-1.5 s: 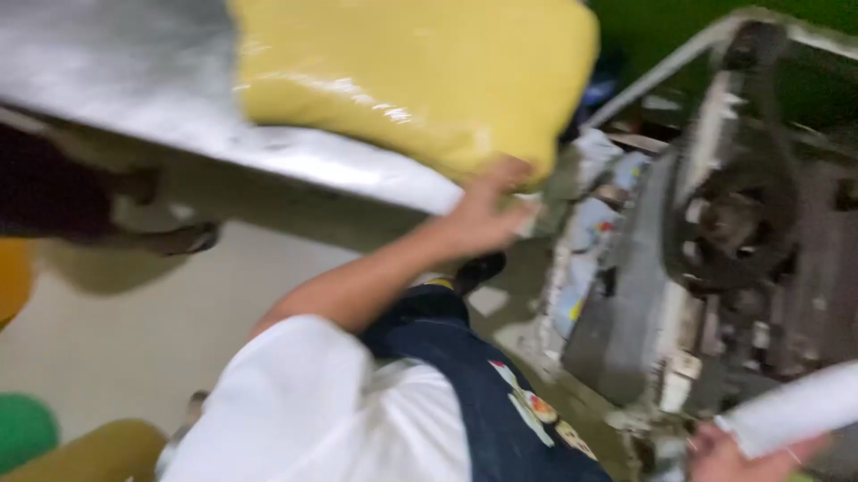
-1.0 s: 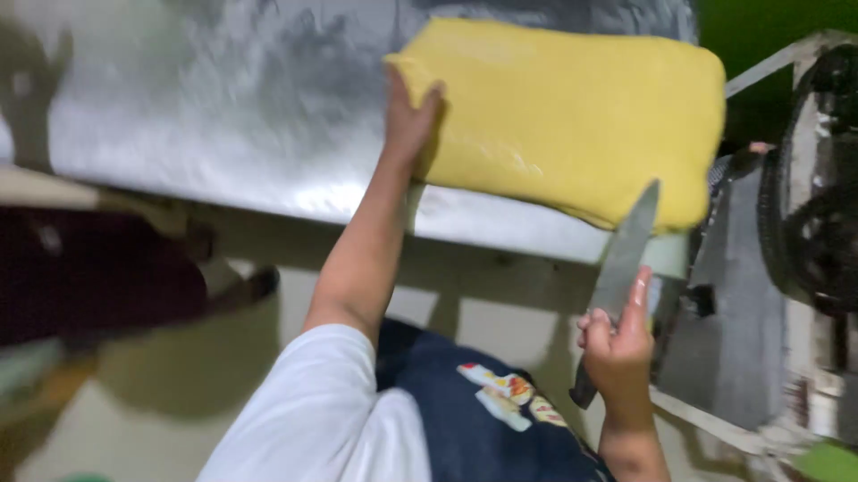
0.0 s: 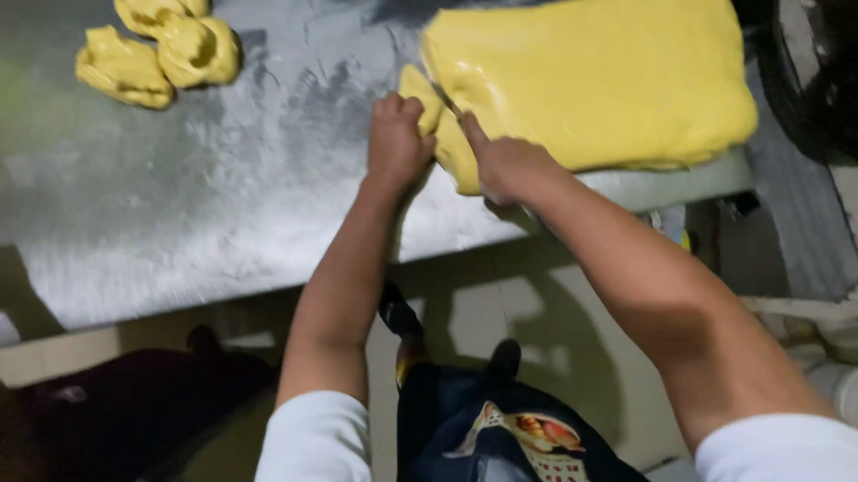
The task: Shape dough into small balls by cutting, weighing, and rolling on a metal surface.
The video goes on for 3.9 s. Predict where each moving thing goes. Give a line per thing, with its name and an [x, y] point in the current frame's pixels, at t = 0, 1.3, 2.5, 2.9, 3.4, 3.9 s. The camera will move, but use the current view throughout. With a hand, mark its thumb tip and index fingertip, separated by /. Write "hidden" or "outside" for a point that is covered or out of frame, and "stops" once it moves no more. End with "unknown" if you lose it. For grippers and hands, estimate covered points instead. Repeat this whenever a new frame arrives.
large steel knife: [463, 120] [558, 60] stops
yellow dough strip: [440, 131] [362, 192] [339, 226] [313, 212] [282, 218] [280, 238]
small yellow dough ball: hidden hidden hidden [326, 132] outside outside
left hand: [431, 139]/[422, 121] [355, 203]/[339, 170] [337, 158]/[352, 147] [313, 138]/[327, 130] [182, 163]/[228, 131] [215, 176]/[217, 133]
right hand: [494, 168]/[470, 107] [386, 221]/[368, 178] [312, 154]/[318, 133] [282, 126]/[297, 117] [245, 227]/[224, 166] [191, 179]/[179, 120]

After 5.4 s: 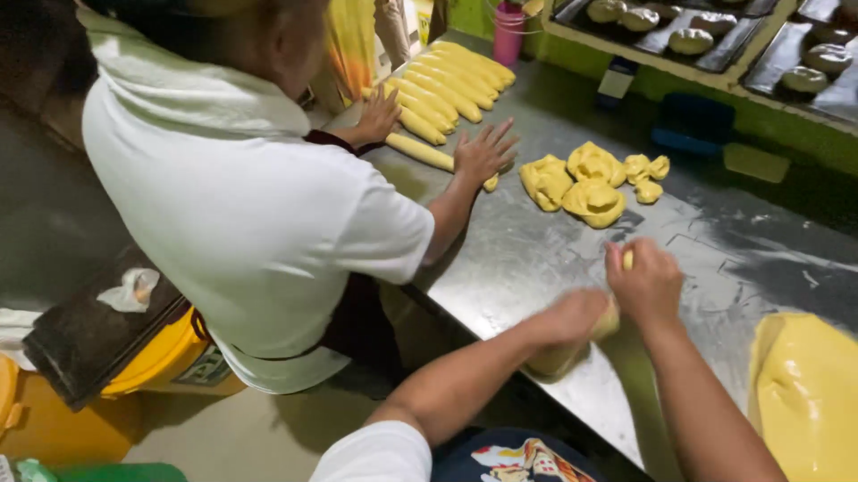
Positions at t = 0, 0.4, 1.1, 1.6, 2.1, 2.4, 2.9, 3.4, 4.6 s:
yellow dough strip: [574, 343] [570, 334] [563, 339] [586, 332] [585, 341] [581, 328] [583, 330] [587, 316] [628, 342]
small yellow dough ball: hidden hidden hidden hidden hidden hidden [610, 261] [623, 144] [623, 144]
small yellow dough ball: hidden hidden hidden hidden hidden hidden hidden [574, 279] [676, 202]
left hand: [626, 331]/[625, 332] [582, 263]/[583, 270] [574, 273]/[590, 264] [639, 335]/[631, 334] [595, 271]/[601, 280] [613, 297]/[618, 288] [616, 379]/[628, 359] [559, 271]/[566, 275] [638, 314]/[634, 346]
right hand: [609, 253]/[627, 252] [584, 257]/[596, 275] [571, 279]/[582, 290] [620, 233]/[651, 223] [588, 270]/[602, 260] [609, 264]/[627, 257] [603, 256]/[623, 257] [584, 277]/[603, 269] [627, 301]/[648, 298]

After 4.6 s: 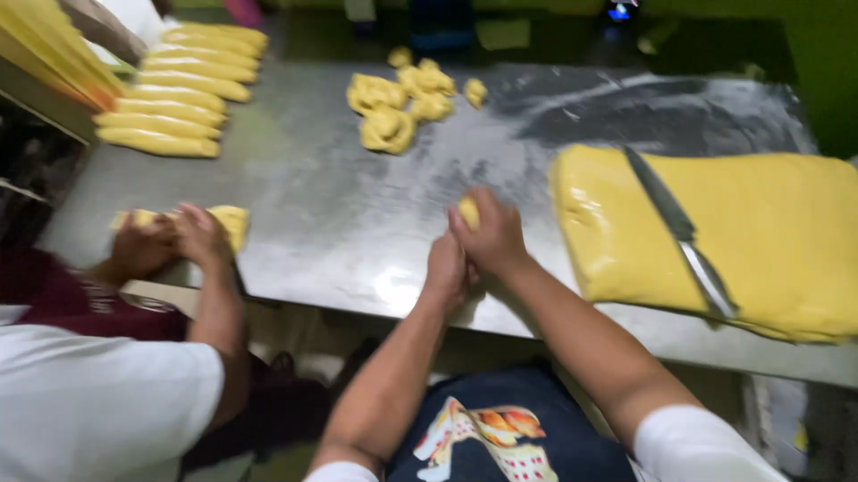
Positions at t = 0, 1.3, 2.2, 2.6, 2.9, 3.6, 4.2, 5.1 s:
large steel knife: [681, 232] [610, 212] [677, 401] [710, 221] stops
yellow dough strip: hidden [581, 237] [441, 280] [457, 286] [465, 227] [459, 260] [435, 272] [404, 260]
left hand: [463, 213]/[473, 241] [575, 214]/[577, 182] [388, 298]/[371, 284] [454, 345]/[441, 307] [445, 202]/[422, 172] [496, 239]/[477, 240] [465, 257]/[481, 258] [435, 222]/[454, 235]
right hand: [449, 207]/[464, 194] [605, 233]/[623, 190] [694, 432]/[675, 363] [536, 291]/[539, 266] [486, 198]/[496, 166] [539, 274]/[548, 246] [465, 272]/[476, 259] [426, 207]/[441, 200]

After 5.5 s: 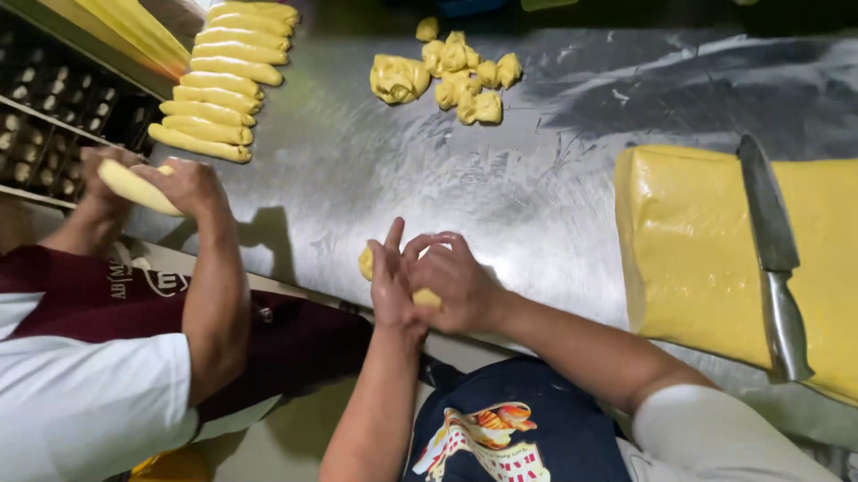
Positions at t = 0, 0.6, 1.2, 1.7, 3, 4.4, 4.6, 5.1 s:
yellow dough strip: [402, 281] [384, 281] [447, 292] [409, 262] [444, 266] [448, 291] [446, 264] [417, 272]
left hand: [395, 234]/[420, 238] [400, 235]/[429, 224] [505, 285]/[511, 276] [421, 219]/[439, 210] [412, 218]/[433, 212] [425, 221]/[445, 208] [410, 214]/[434, 214] [431, 257]/[440, 234]
right hand: [407, 289]/[414, 245] [407, 242]/[425, 234] [461, 173]/[486, 143] [418, 215]/[419, 208] [418, 216]/[426, 213] [431, 226]/[441, 221] [401, 209]/[417, 204] [410, 213]/[420, 202]

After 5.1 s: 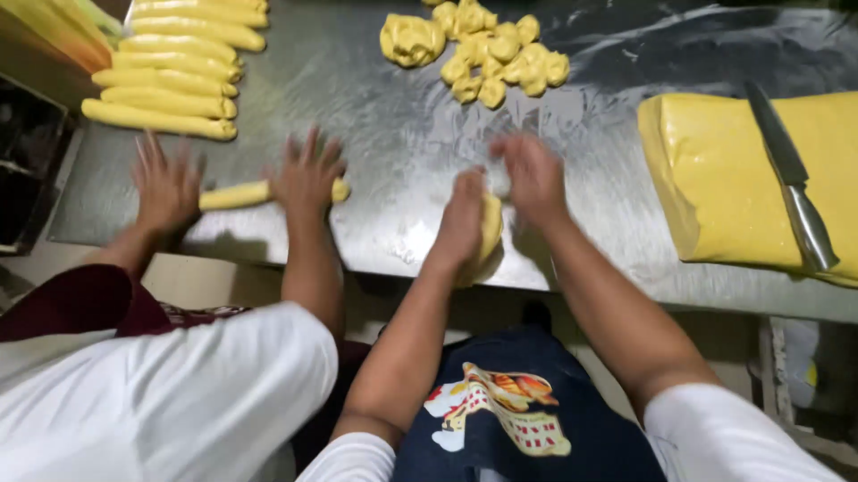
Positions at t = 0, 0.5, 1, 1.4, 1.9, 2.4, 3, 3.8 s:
yellow dough strip: [485, 234] [517, 218] [537, 200] [499, 247] [485, 189] [540, 223] [519, 241] [495, 234]
left hand: [505, 215]/[504, 193] [524, 176]/[524, 161] [515, 168]/[517, 168] [560, 246]/[545, 248] [481, 159]/[503, 170] [523, 177]/[526, 177] [550, 211]/[551, 230] [485, 188]/[498, 203]
right hand: [478, 172]/[484, 161] [510, 125]/[524, 111] [513, 148]/[523, 153] [492, 99]/[527, 72] [481, 170]/[485, 154] [507, 161]/[520, 135] [486, 162]/[504, 139] [469, 171]/[486, 162]

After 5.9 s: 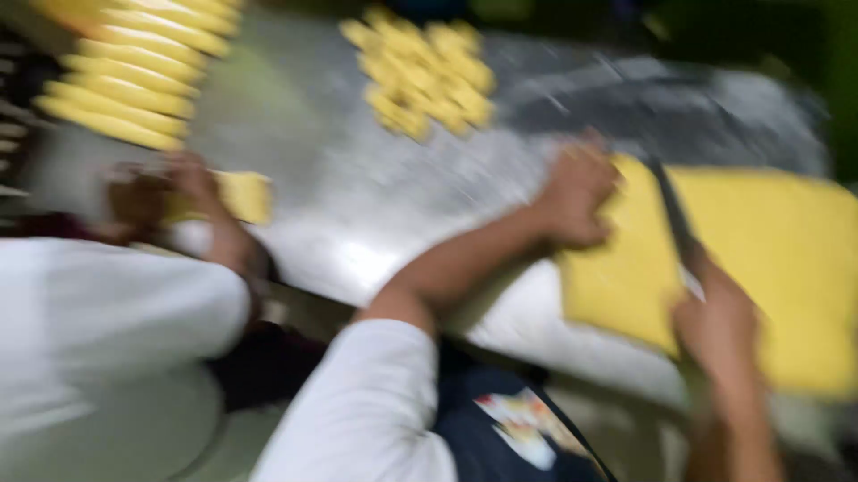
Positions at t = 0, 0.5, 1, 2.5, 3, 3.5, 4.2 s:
large steel knife: [688, 252] [651, 254] [603, 218] [721, 256] stops
yellow dough strip: hidden [607, 245] [584, 228] [468, 211] [453, 272] [405, 275] [382, 280]
left hand: [603, 233]/[606, 185] [600, 245]/[603, 209] [569, 208]/[578, 185] [448, 162]/[435, 123] [456, 283]/[442, 253] [436, 280]/[460, 271] [385, 247]/[405, 254]
right hand: [672, 299]/[681, 261] [643, 218]/[675, 219] [583, 228]/[601, 183] [508, 201]/[528, 176] [535, 318]/[537, 288] [425, 288]/[438, 270] [356, 275]/[370, 243]

